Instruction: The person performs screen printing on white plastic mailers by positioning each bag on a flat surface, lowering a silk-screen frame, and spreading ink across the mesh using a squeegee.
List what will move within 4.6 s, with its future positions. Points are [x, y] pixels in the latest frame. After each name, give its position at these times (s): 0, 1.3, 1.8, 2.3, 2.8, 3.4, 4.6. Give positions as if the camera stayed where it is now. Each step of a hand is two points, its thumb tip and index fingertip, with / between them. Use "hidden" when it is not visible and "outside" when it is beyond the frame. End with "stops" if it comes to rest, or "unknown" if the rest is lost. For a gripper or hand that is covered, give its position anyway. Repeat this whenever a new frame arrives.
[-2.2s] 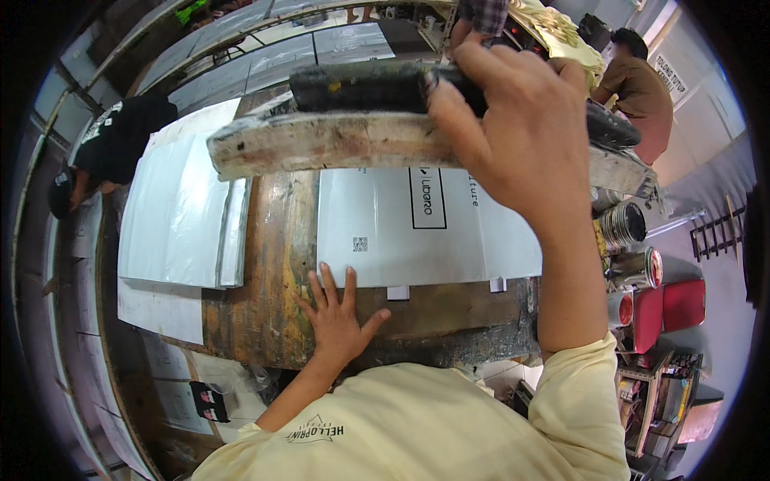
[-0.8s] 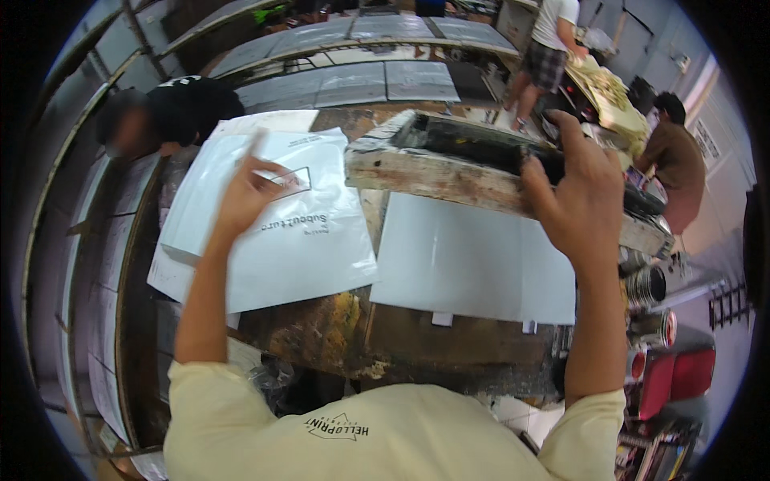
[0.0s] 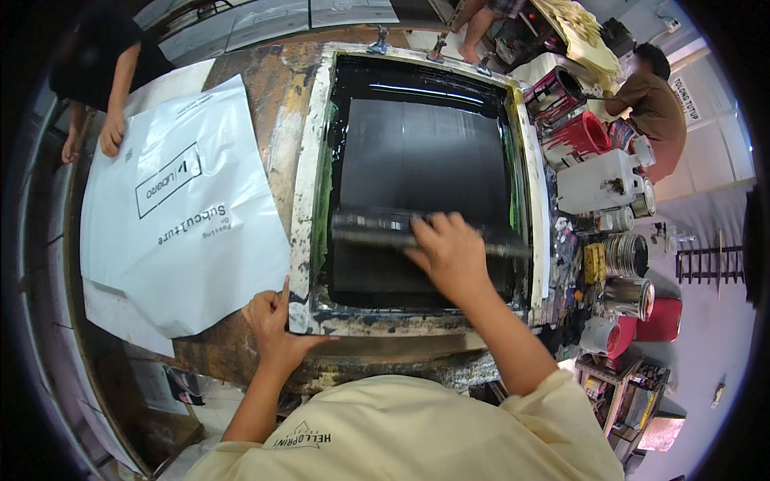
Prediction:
wooden silk-screen frame: [421, 192] [449, 209] [492, 192] [501, 134] [480, 143] [447, 200] [426, 188]
black ink-stained squeegee: [431, 233] [474, 287] [596, 122] [587, 56] [597, 104] [465, 292] [437, 122]
white plastic mailer: [527, 329] [527, 329] [527, 329] [454, 241] [273, 217] [186, 177] [186, 177]
left hand: [335, 339]/[289, 279] [320, 307]/[263, 246] [373, 332]/[328, 281] [336, 267]/[328, 240] [128, 212]/[122, 180] [341, 325]/[289, 250] [341, 340]/[282, 274]
right hand: [414, 253]/[416, 220] [445, 290]/[471, 266] [609, 98]/[605, 109] unknown

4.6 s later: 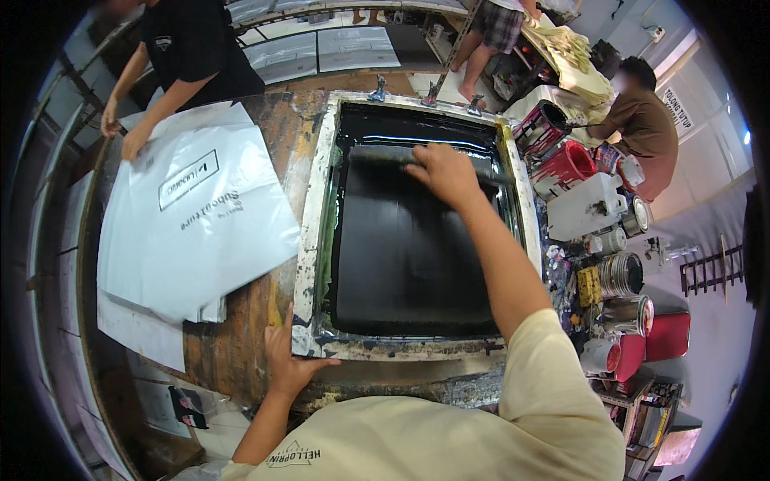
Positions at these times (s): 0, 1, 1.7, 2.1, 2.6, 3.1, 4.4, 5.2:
wooden silk-screen frame: [419, 226] [405, 215] [408, 137] [409, 156] [436, 227] [418, 227] [426, 230] [456, 198]
black ink-stained squeegee: [427, 165] [491, 172] [488, 66] [508, 108] [487, 242] [422, 329] [434, 327] [510, 126]
white plastic mailer: [452, 326] [452, 326] [408, 257] [276, 263] [196, 235] stops
left hand: [343, 366]/[289, 304] [379, 355]/[329, 306] [280, 286]/[268, 260] [143, 250]/[139, 220] [291, 308]/[243, 205] [343, 359]/[298, 303] [337, 352]/[287, 297] [384, 354]/[342, 305]
right hand: [405, 171]/[420, 161] [480, 180]/[526, 161] [502, 64]/[528, 53] [509, 101]/[546, 95] [455, 239]/[505, 156] [409, 342]/[408, 315] [406, 337]/[420, 318] [511, 85]/[550, 101]

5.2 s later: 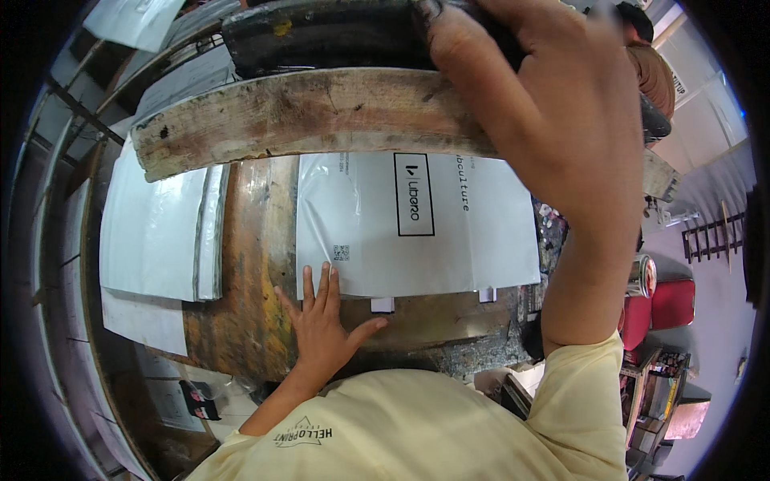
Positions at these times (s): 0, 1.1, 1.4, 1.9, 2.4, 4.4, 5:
wooden silk-screen frame: [397, 114] [377, 106] [399, 187] [402, 191] [399, 188] [395, 97] [342, 113]
black ink-stained squeegee: [439, 42] [458, 50] [429, 268] [409, 228] [408, 104] [465, 36] [451, 42]
white plastic mailer: [415, 219] [202, 197] [192, 194] [192, 194] [192, 194] hidden hidden
white plastic mailer: hidden [375, 242] hidden hidden hidden [398, 214] [189, 247]
left hand: [378, 318]/[333, 271] [136, 171]/[114, 142] [330, 313]/[277, 245] [335, 336]/[291, 279] [336, 337]/[284, 273] [270, 261]/[259, 231] [86, 253]/[77, 235]
right hand: outside/[484, 20] [450, 59]/[479, 9] [419, 286]/[422, 253] [399, 247]/[394, 214] [384, 107]/[397, 100] [439, 27]/[476, 21] [430, 45]/[474, 27]

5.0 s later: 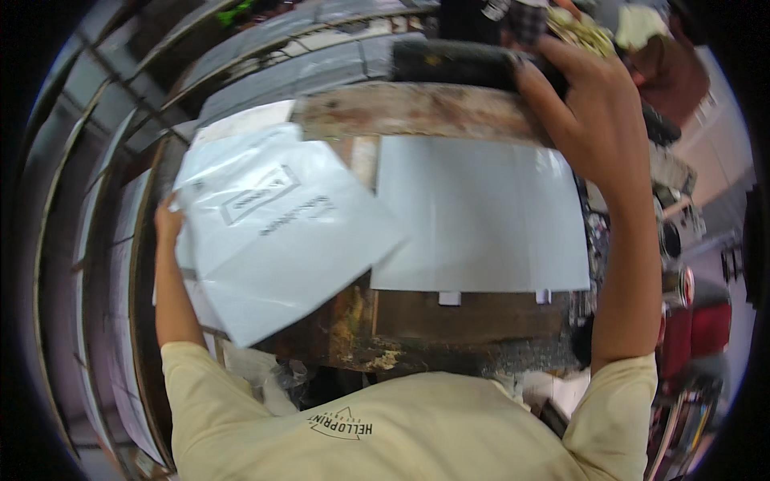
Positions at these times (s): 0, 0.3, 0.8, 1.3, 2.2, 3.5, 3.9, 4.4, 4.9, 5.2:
wooden silk-screen frame: [463, 114] [489, 117] [503, 128] [502, 203] [491, 204] [523, 162] [513, 103] [504, 92] [475, 106] [500, 127]
black ink-stained squeegee: [529, 75] [524, 87] [472, 83] [516, 240] [495, 139] [555, 126] [536, 60] [535, 52] [541, 77] [551, 115]
white plastic mailer: [283, 228] [290, 203] [290, 203] [290, 203] [290, 203] [290, 203] hidden hidden hidden hidden
white plastic mailer: [479, 214] [479, 214] [501, 226] [501, 224] [501, 224] [501, 224] [501, 224] [480, 218] [325, 209] [298, 186]
left hand: [180, 208]/[174, 191] [435, 310]/[442, 249] [516, 339]/[521, 277] [408, 268]/[387, 234] [409, 325]/[372, 264] [443, 292]/[404, 241] [453, 305]/[421, 264] [365, 222]/[355, 201] [222, 186]/[220, 162] [359, 193]/[322, 123]
right hand: [518, 76]/[544, 65] [521, 64]/[564, 93] [498, 58]/[540, 90] [488, 248]/[504, 220] [474, 142]/[482, 133] [526, 118]/[544, 114] [532, 42]/[565, 75] [529, 41]/[553, 56] [544, 73]/[568, 71] [545, 111]/[560, 53]

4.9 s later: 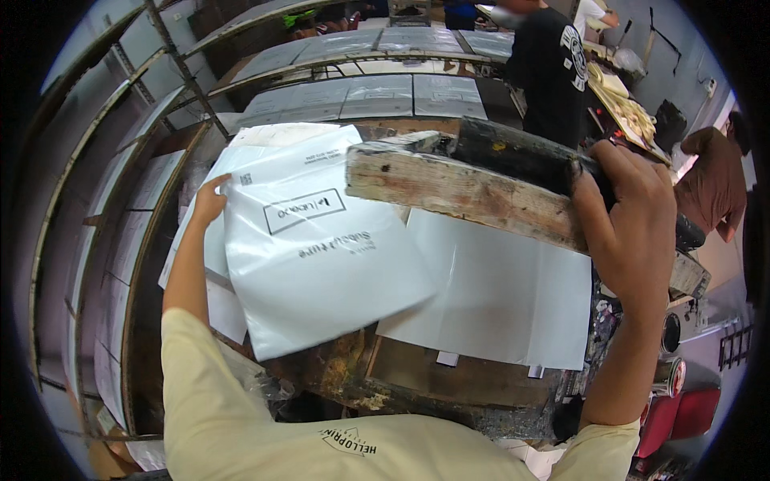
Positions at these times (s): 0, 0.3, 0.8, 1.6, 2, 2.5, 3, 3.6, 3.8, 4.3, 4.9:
wooden silk-screen frame: [505, 192] [525, 217] [490, 267] [486, 267] [490, 266] [517, 261] [523, 204] [510, 186] [492, 195] [567, 250] [524, 275]
black ink-stained squeegee: [577, 174] [576, 206] [480, 362] [513, 189] [496, 304] [529, 273] [560, 155] [571, 151] [577, 168] [551, 231] [490, 346]
white plastic mailer: [322, 240] [301, 217] [301, 217] [301, 217] [301, 217] [301, 217] [301, 217] hidden hidden hidden hidden
white plastic mailer: [499, 295] [499, 295] [499, 295] [499, 295] [499, 295] [499, 295] [499, 295] [458, 279] [386, 273] [383, 261] [383, 261]
left hand: [223, 198]/[226, 173] [366, 249]/[338, 163] [398, 362]/[376, 312] [399, 371]/[369, 310] [399, 361]/[371, 307] [401, 313]/[357, 253] [436, 363]/[410, 320] [317, 264]/[316, 232] [256, 231]/[258, 203] [401, 272]/[366, 181] [443, 352]/[456, 322]
right hand: [583, 175]/[604, 170] [573, 210]/[601, 151] [464, 373]/[471, 349] [493, 189]/[504, 184] [476, 312]/[488, 299] [515, 294]/[543, 279] [572, 165]/[584, 149] [584, 159]/[597, 149] [585, 175]/[601, 160] [546, 234]/[569, 232] [639, 270]/[670, 267]

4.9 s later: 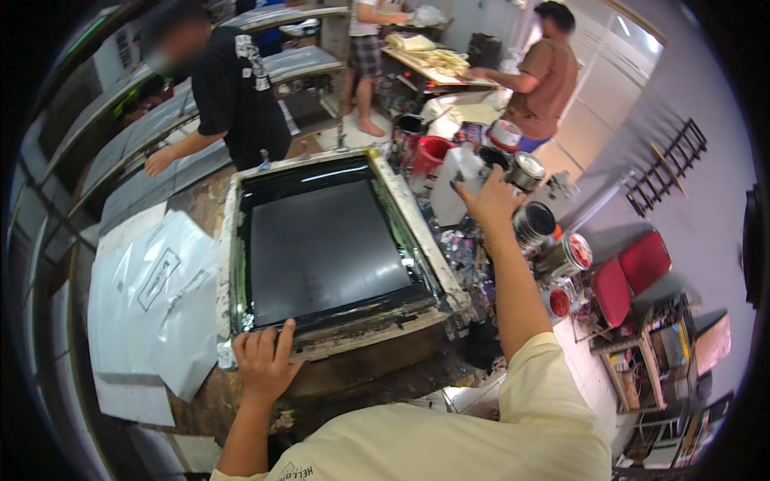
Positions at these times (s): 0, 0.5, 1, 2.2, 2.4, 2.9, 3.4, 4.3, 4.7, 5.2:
wooden silk-screen frame: [331, 253] [316, 257] [310, 249] [309, 250] [316, 252] [330, 251] [332, 254] [284, 250] [300, 265] [319, 262]
black ink-stained squeegee: [349, 322] [349, 322] [349, 322] [349, 322] [349, 322] [349, 322] [349, 322] [319, 208] [354, 293] [356, 328]
white plastic jug: [455, 186] [449, 184] [403, 178] [381, 182] [403, 184] [432, 169] [451, 188] stops
left hand: [304, 351]/[288, 321] [302, 356]/[302, 336] [307, 351]/[311, 337] [300, 350]/[308, 333] [302, 351]/[303, 330] [303, 348]/[291, 321] [302, 346]/[283, 319] [268, 375]/[199, 310] [277, 366]/[244, 336] [290, 385]/[248, 353]
right hand: [461, 186]/[496, 165] [470, 157]/[480, 136] [376, 162]/[383, 155] [347, 167]/[357, 158] [373, 165]/[383, 155] [432, 157]/[442, 131] [454, 182]/[477, 168] [279, 239]/[293, 196] [328, 315]/[324, 294] [332, 341]/[322, 314]

